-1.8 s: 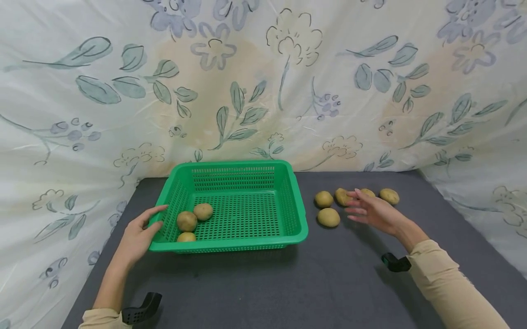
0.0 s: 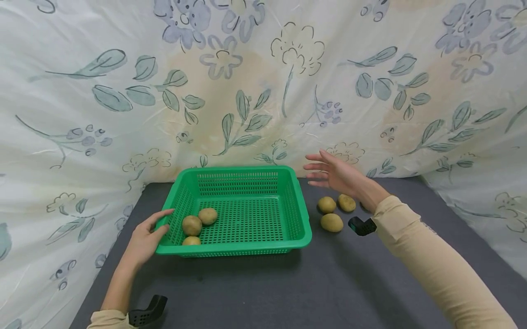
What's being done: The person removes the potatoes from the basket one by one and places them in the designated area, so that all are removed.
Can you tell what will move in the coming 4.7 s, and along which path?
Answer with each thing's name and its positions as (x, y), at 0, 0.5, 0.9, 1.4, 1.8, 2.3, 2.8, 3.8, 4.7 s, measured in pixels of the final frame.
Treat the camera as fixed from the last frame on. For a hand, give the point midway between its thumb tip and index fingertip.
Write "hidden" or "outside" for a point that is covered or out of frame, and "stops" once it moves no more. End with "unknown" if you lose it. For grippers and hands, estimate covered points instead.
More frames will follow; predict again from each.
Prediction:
right hand: (315, 153) (300, 153) (285, 156) (264, 160) (255, 163) (241, 171) (229, 182) (213, 203) (205, 212)

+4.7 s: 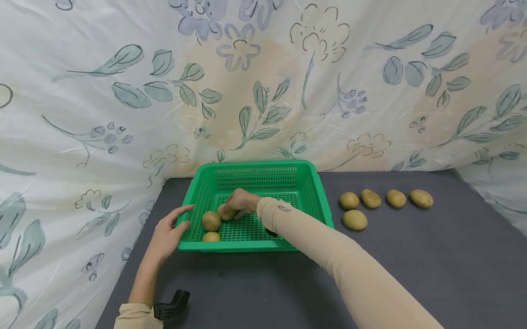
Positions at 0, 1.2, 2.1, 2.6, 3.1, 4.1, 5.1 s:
light yellow potato: (226, 212) (231, 202) (257, 179) (270, 174) (283, 172) (308, 167) (345, 174)
right hand: (224, 209) (230, 201) (256, 175) (270, 171) (283, 168) (309, 164) (346, 171)

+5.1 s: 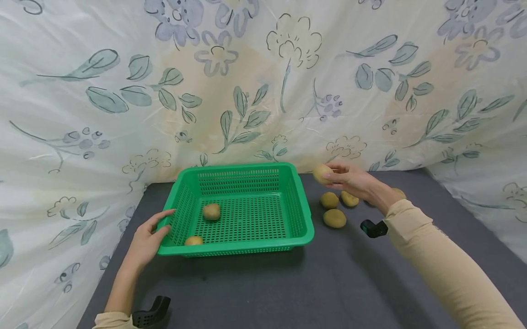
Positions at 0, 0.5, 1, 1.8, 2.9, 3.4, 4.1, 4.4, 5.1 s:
light yellow potato: (323, 175) (338, 182) (351, 193) (363, 207) (358, 218) stops
right hand: (324, 171) (342, 178) (355, 188) (367, 204) (360, 214) (367, 209) (379, 192) (381, 187) (365, 170)

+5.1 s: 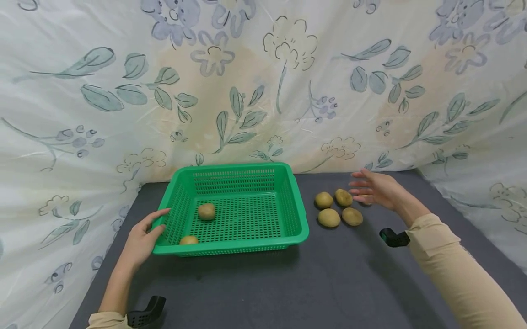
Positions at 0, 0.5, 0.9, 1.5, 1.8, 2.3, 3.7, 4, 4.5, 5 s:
right hand: (358, 171) (342, 162) (331, 160) (302, 159) (292, 159) (276, 158) (237, 170) (231, 176) (225, 178) (217, 188)

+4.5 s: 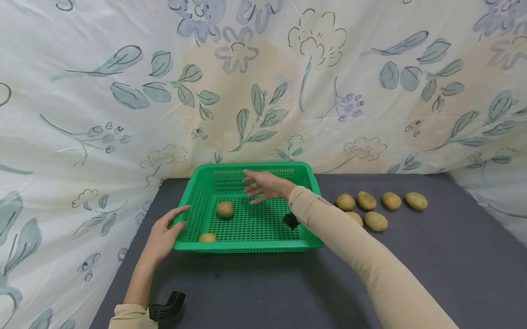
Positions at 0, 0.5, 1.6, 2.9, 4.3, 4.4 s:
brownish round potato: (225, 209) (225, 209) (225, 210) (225, 211) (250, 169) (254, 167)
right hand: (244, 177) (236, 186) (221, 204) (223, 208) (248, 164) (252, 162)

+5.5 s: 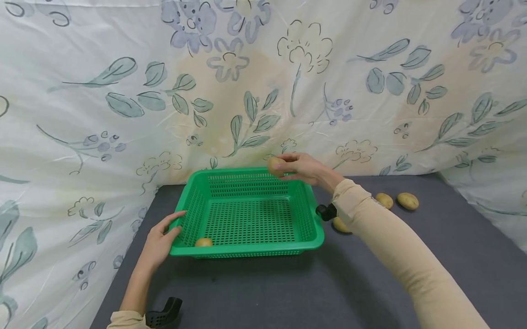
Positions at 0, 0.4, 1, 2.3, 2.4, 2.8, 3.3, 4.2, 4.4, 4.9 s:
brownish round potato: (277, 166) (291, 166) (312, 171) (361, 196) (362, 198) (377, 203) (389, 211) (394, 221) stops
right hand: (277, 161) (292, 161) (314, 166) (366, 190) (368, 192) (382, 196) (397, 204) (398, 217) (399, 217) (406, 216)

